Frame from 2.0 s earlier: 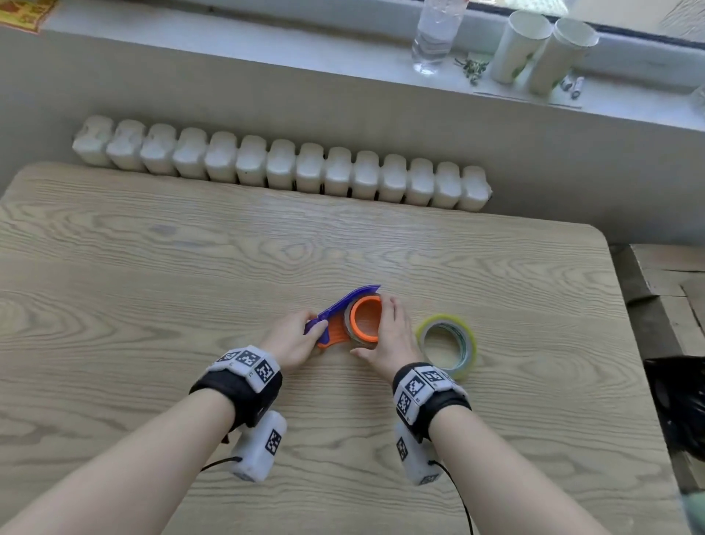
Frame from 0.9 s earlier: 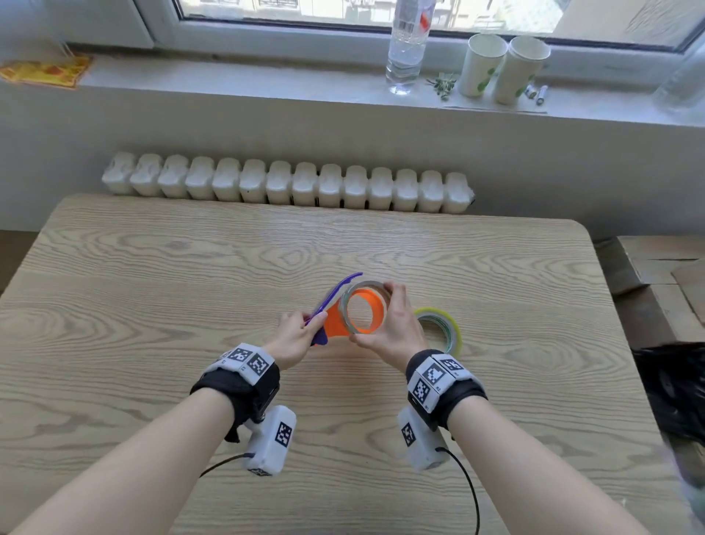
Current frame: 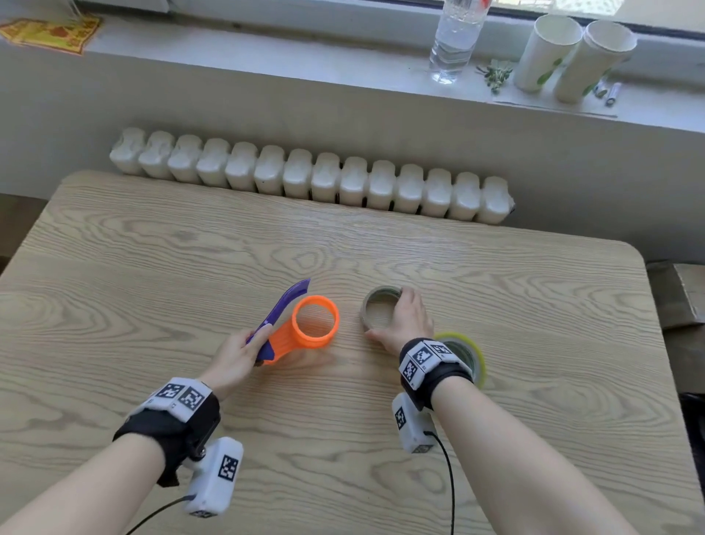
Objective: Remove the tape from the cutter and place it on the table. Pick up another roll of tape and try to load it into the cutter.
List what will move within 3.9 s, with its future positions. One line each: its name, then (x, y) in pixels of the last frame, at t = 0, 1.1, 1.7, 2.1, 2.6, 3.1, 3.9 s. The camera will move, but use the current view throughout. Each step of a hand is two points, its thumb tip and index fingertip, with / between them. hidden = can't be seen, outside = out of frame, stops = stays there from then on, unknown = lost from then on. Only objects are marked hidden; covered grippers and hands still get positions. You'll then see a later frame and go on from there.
orange and purple tape cutter: (295, 324) (366, 364) (371, 349) (366, 333) (350, 324) (357, 317) (361, 327)
thin brown tape roll: (382, 309) (394, 331) stops
yellow tape roll: (459, 360) (444, 363) (450, 349) (460, 323) (454, 323) (421, 340) (406, 332)
left hand: (274, 322)/(271, 346) (339, 354)/(339, 378) (346, 339)/(342, 361) (340, 320)/(323, 349) (326, 307)/(307, 339) (335, 299)/(324, 329) (339, 310)/(337, 327)
right hand: (368, 330)/(404, 289) (451, 403)/(443, 385) (463, 363)/(462, 353) (478, 313)/(469, 298) (453, 327)/(461, 289) (435, 333)/(429, 311) (426, 307)/(411, 308)

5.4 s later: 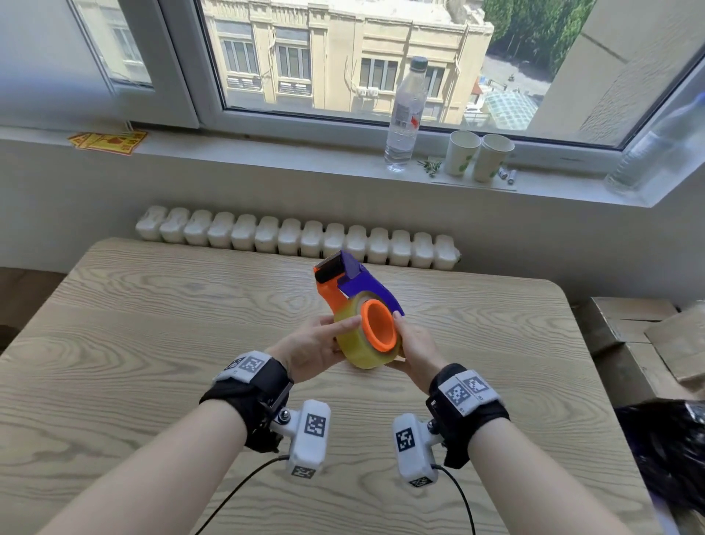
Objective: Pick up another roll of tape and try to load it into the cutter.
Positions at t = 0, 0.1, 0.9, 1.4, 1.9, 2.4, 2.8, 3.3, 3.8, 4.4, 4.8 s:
orange and purple tape cutter: (355, 296) (355, 293) (353, 300) (360, 295) (360, 304) (359, 306) (360, 310) (360, 306) (354, 309) (350, 306) (348, 307)
left hand: (359, 318)/(373, 321) (358, 309)/(370, 314) (354, 323)/(369, 312) (357, 302)/(367, 312) (367, 336)/(370, 316) (355, 308)/(368, 313) (367, 328)/(368, 321) (367, 328)/(369, 316) (365, 333)/(369, 315) (363, 340)/(363, 318) (362, 345)/(359, 324)
right hand: (392, 310)/(376, 324) (389, 311)/(378, 331) (360, 310)/(354, 321) (359, 325)/(356, 323) (369, 314)/(351, 327) (357, 331)/(349, 331) (368, 316)/(352, 334) (365, 331)/(354, 328) (366, 331)/(354, 327) (365, 323)/(353, 327) (366, 327)/(353, 335)

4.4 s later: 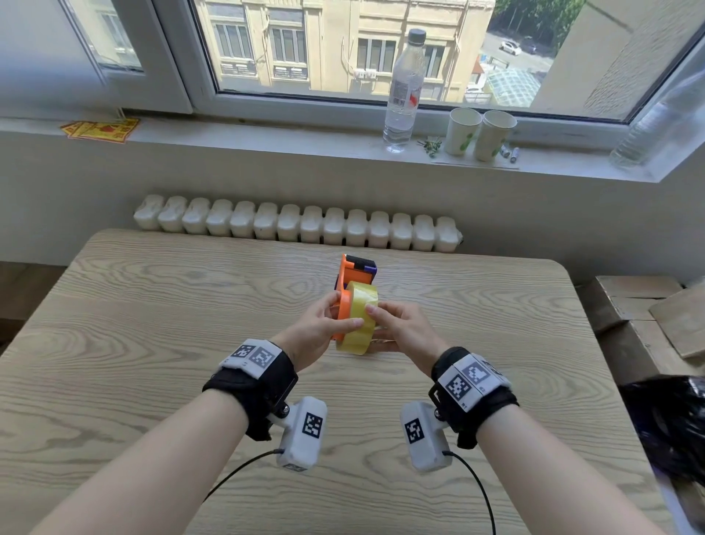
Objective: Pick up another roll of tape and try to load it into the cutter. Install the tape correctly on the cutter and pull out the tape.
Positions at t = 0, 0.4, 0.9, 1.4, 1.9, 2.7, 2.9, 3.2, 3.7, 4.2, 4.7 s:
orange and purple tape cutter: (351, 289) (349, 290) (345, 292) (350, 298) (349, 295) (322, 286) (327, 283) (361, 299) (352, 306) (351, 310) (344, 330)
yellow tape roll: (358, 319) (357, 321) (359, 320) (364, 322) (359, 324) (386, 316) (373, 338) (355, 348) (353, 345) (356, 347) (361, 351)
left hand: (365, 322)/(364, 301) (364, 328)/(361, 307) (359, 315)/(362, 303) (359, 313)/(367, 303) (353, 321)/(359, 308) (320, 293)/(327, 291) (322, 289)/(330, 287) (344, 303)/(358, 301) (346, 307)/(359, 312) (359, 348)/(367, 324) (361, 357)/(371, 332)
right hand: (367, 306)/(354, 310) (367, 310)/(354, 318) (370, 308)/(356, 315) (363, 318)/(375, 292) (366, 305)/(372, 295) (394, 332)/(395, 299) (390, 349)/(385, 314) (374, 350)/(361, 317) (376, 347)/(360, 313) (375, 348)/(357, 316) (378, 336)/(357, 314)

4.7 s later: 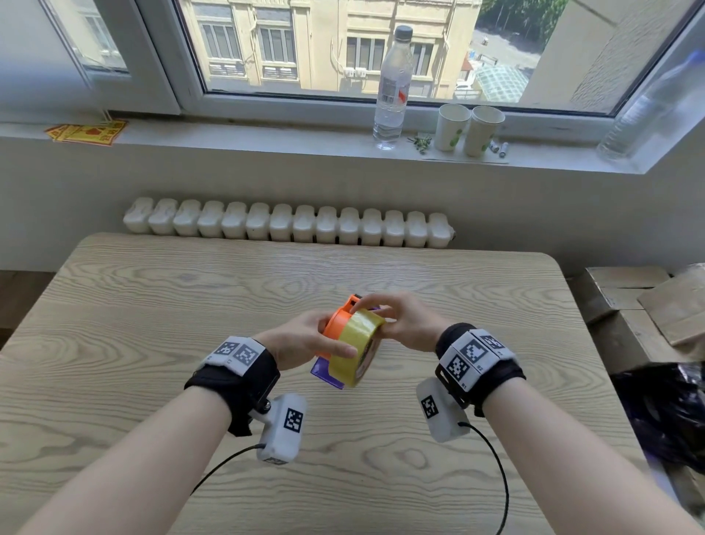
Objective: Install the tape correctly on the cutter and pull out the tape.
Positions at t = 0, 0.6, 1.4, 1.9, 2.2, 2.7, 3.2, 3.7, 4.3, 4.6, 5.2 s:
orange and purple tape cutter: (338, 328) (359, 295) (355, 291) (355, 316) (364, 333) (371, 331) (372, 324) (377, 314) (365, 318) (365, 315) (363, 328)
yellow tape roll: (356, 347) (351, 314) (357, 321) (349, 331) (353, 338) (353, 336) (353, 335) (349, 325) (342, 331) (340, 328) (335, 338)
left hand: (356, 354)/(366, 329) (356, 321)/(364, 308) (364, 334)/(370, 321) (360, 333)/(366, 322) (359, 318)/(366, 324) (367, 339)/(369, 332) (364, 337)/(369, 328) (356, 322)/(361, 318) (355, 319)/(356, 322) (362, 319)/(357, 325) (357, 330)/(352, 339)
right hand: (372, 332)/(352, 311) (376, 304)/(358, 276) (366, 286)/(367, 286) (362, 300)/(365, 297) (372, 294)/(377, 295) (378, 292)/(381, 292) (381, 298)/(384, 297) (406, 282)/(409, 288) (398, 290)/(403, 298) (399, 287)/(402, 296) (392, 306)/(398, 306)

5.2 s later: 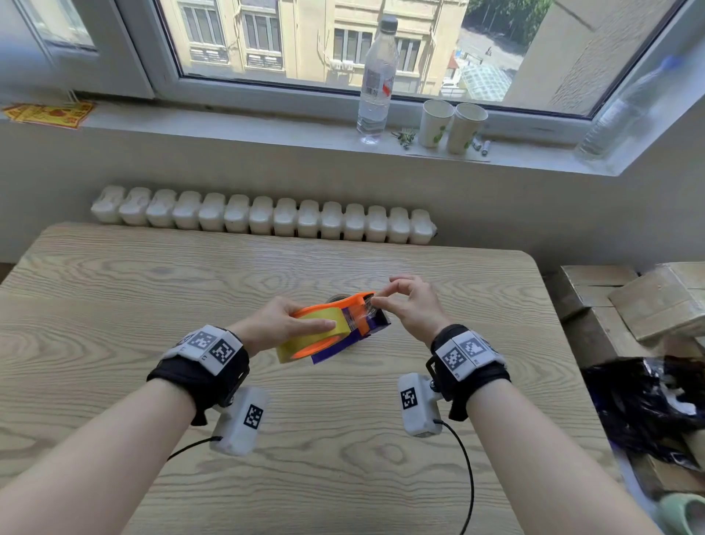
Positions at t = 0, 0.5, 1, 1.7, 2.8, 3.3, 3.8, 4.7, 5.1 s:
orange and purple tape cutter: (342, 324) (339, 325) (334, 318) (333, 315) (337, 324) (335, 325) (335, 329) (332, 333) (329, 336)
yellow tape roll: (313, 334) (309, 335) (303, 332) (304, 329) (305, 338) (304, 339) (303, 343) (301, 347) (300, 352)
left hand: (336, 327)/(330, 335) (332, 326)/(326, 335) (320, 319)/(317, 332) (324, 313)/(319, 331) (324, 332)/(319, 339) (320, 331)/(314, 340) (320, 334)/(313, 342) (317, 340)/(312, 344) (314, 348)/(313, 347)
right hand: (372, 302)/(378, 302) (369, 298)/(373, 297) (376, 285)/(376, 290) (382, 282)/(387, 287) (382, 298)/(382, 302) (395, 283)/(390, 287) (380, 292)/(381, 291) (370, 317)/(363, 326) (361, 341)/(356, 337)

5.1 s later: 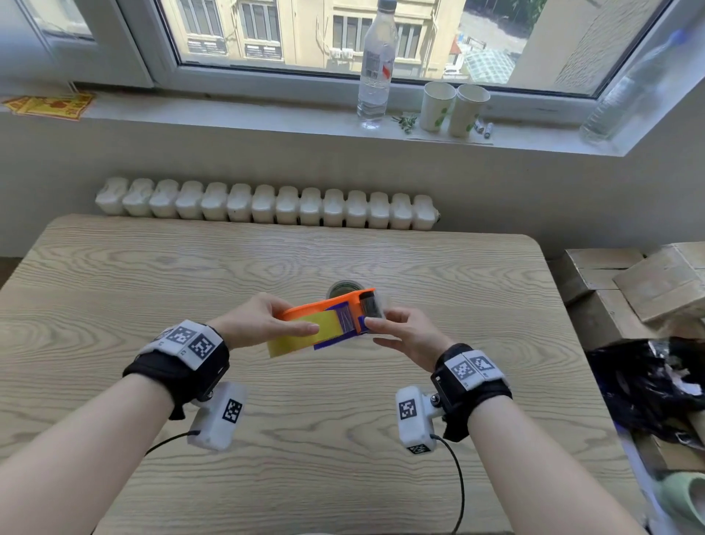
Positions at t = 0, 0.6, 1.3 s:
orange and purple tape cutter: (333, 318) (327, 326) (314, 340)
yellow tape roll: (304, 333) (300, 343) (295, 356)
left hand: (318, 328)/(317, 329) (303, 352)/(295, 344) (297, 372)/(285, 363)
right hand: (365, 323)/(360, 319) (371, 326)/(361, 323) (344, 369)/(350, 345)

